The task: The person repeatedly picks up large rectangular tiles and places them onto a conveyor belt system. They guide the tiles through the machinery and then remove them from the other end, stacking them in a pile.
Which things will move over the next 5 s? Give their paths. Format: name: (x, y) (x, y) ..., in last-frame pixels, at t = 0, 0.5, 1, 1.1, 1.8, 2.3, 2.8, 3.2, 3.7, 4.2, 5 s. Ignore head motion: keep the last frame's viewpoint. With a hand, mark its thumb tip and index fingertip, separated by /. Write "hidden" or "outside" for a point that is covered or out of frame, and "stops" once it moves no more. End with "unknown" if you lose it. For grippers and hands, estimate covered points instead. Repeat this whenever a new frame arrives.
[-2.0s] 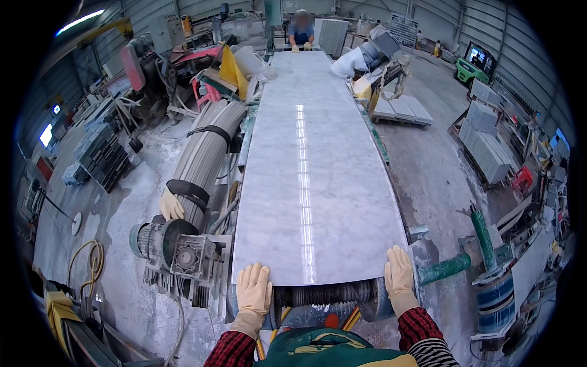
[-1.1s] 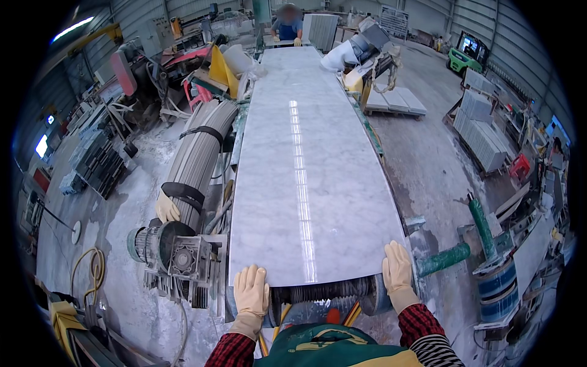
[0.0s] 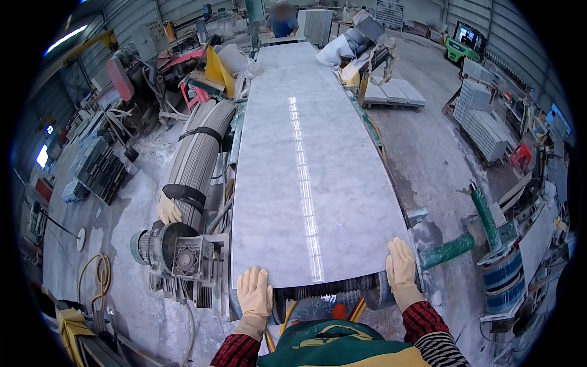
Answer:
white marble tile: (314, 216) (315, 219) (319, 226) (327, 228) (331, 217) (323, 214) (339, 233) (306, 235) (311, 224) (304, 223) (308, 285)
left hand: (271, 287)/(265, 272) (272, 289)/(265, 273) (277, 294)/(268, 272) (287, 293)/(284, 270) (260, 260)/(284, 240) (251, 270)/(275, 236) (294, 268)/(308, 248) (272, 310)/(273, 298) (271, 305)/(272, 295) (240, 289)/(256, 278) (254, 328)/(248, 324)
right hand: (391, 257)/(393, 244) (391, 258)/(393, 246) (394, 265)/(397, 253) (397, 276)/(400, 264) (391, 297)/(393, 287) (388, 301)/(392, 292) (306, 270)/(301, 265) (349, 247)/(347, 243) (367, 228)/(360, 230) (365, 242)/(356, 242) (351, 314)/(342, 315)

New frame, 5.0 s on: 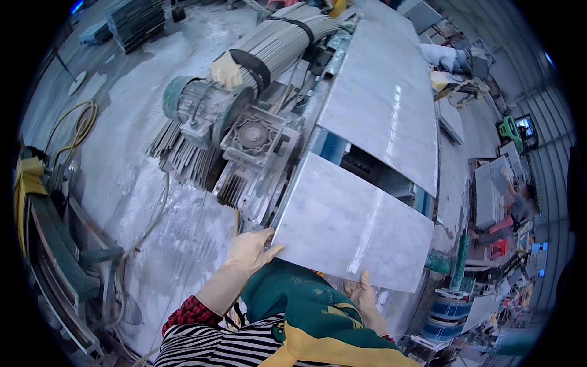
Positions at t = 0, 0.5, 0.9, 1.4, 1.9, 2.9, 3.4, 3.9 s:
white marble tile: (353, 225) (366, 236) (371, 239) (440, 252) (440, 317) (437, 319) (450, 321) (447, 317)
left hand: (279, 247)/(272, 239) (352, 189)/(362, 169) (353, 189)/(344, 175) (429, 211)/(417, 202) (442, 294)/(431, 291) (446, 295)/(435, 290) (458, 299)/(450, 302) (453, 294)/(445, 295)
right hand: (367, 270)/(355, 268) (347, 266)/(335, 265) (341, 269)/(328, 265) (418, 282)/(414, 276) (439, 334)/(434, 332) (403, 348)/(400, 343) (421, 347)/(414, 343) (419, 344)/(414, 340)

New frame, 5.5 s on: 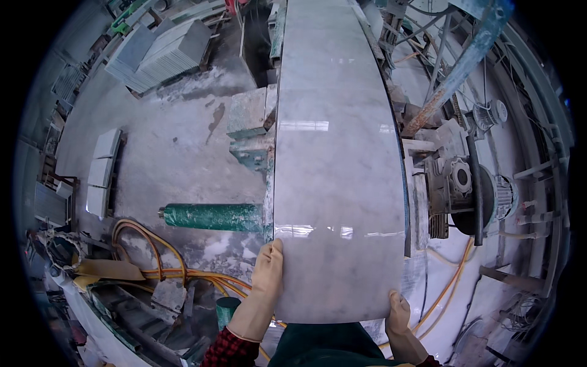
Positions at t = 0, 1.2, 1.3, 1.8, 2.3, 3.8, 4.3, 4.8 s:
white marble tile: (340, 206) (339, 190) (339, 191) (341, 186) (340, 180) (327, 209) (325, 200) (331, 187)
left hand: (275, 243)/(280, 247) (271, 228)/(277, 235) (270, 228)/(276, 235) (275, 221)/(273, 230) (281, 216)/(271, 227) (196, 332)/(209, 333) (198, 338)/(210, 338) (186, 356)/(198, 354)
right hand: (394, 292)/(385, 290) (389, 283)/(380, 286) (389, 281)/(381, 284) (394, 274)/(384, 277) (397, 268)/(387, 270) (292, 248)/(285, 236) (301, 240)/(294, 234) (362, 235)/(357, 229)

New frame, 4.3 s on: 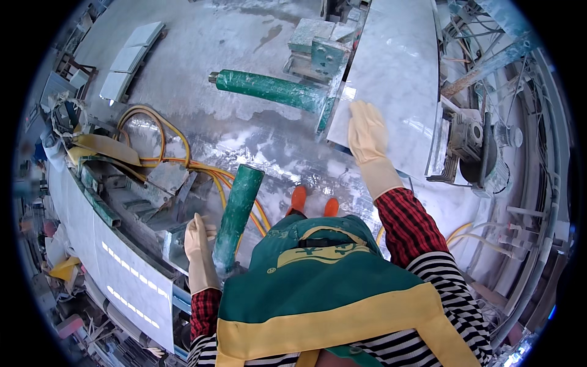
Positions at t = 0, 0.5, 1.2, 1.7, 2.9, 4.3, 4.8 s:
white marble tile: (387, 92) (395, 85) (399, 81) (400, 81) (406, 67) stops
left hand: (196, 212)/(207, 218) (172, 234)/(184, 238) (173, 274)/(188, 278) (173, 278)/(185, 280) (197, 249)/(184, 247) (200, 278)/(193, 274) (196, 278)/(194, 273)
right hand: (357, 117)/(354, 109) (402, 133)/(401, 126) (427, 142)/(426, 140) (426, 142)/(425, 133) (431, 169)/(429, 163) (394, 257)/(397, 249) (396, 269)/(395, 264)

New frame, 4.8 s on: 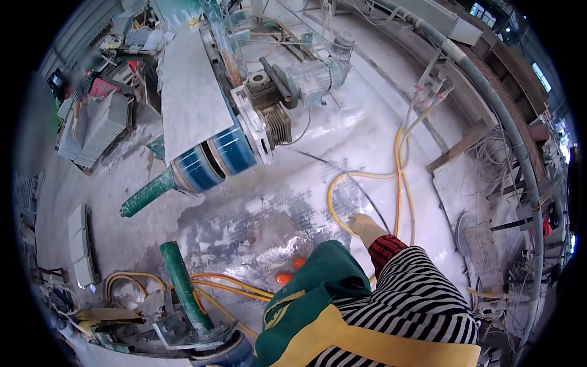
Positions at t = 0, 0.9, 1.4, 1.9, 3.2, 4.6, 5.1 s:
white marble tile: (138, 360) (138, 360) outside outside outside outside outside
left hand: (215, 359)/(210, 356) (228, 358)/(214, 362) outside outside outside unknown
right hand: (349, 221)/(348, 219) (290, 236)/(289, 233) (247, 281)/(242, 273) (214, 364)/(203, 365) outside outside outside

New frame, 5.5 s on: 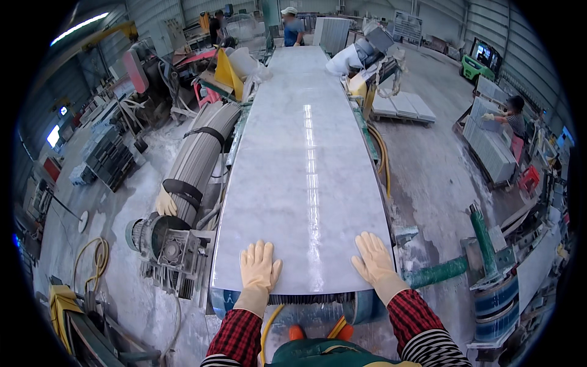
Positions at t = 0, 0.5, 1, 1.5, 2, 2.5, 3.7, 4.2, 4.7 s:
white marble tile: (301, 220) (303, 225) (306, 233) (305, 227) (306, 229) (296, 241) (326, 236) (326, 256) (288, 250)
left hand: (279, 262)/(269, 244) (280, 264)/(270, 245) (277, 264)/(267, 247) (273, 267)/(264, 249) (274, 269)/(265, 252) (273, 273)/(265, 251) (280, 275)/(304, 253) (299, 278)/(319, 259) (242, 318)/(241, 309)
right hand: (356, 259)/(360, 239) (357, 260)/(361, 240) (356, 261)/(361, 241) (353, 264)/(359, 244) (354, 266)/(358, 245) (357, 267)/(362, 250) (425, 309)/(428, 303) (315, 295)/(311, 282) (356, 276)/(355, 270)

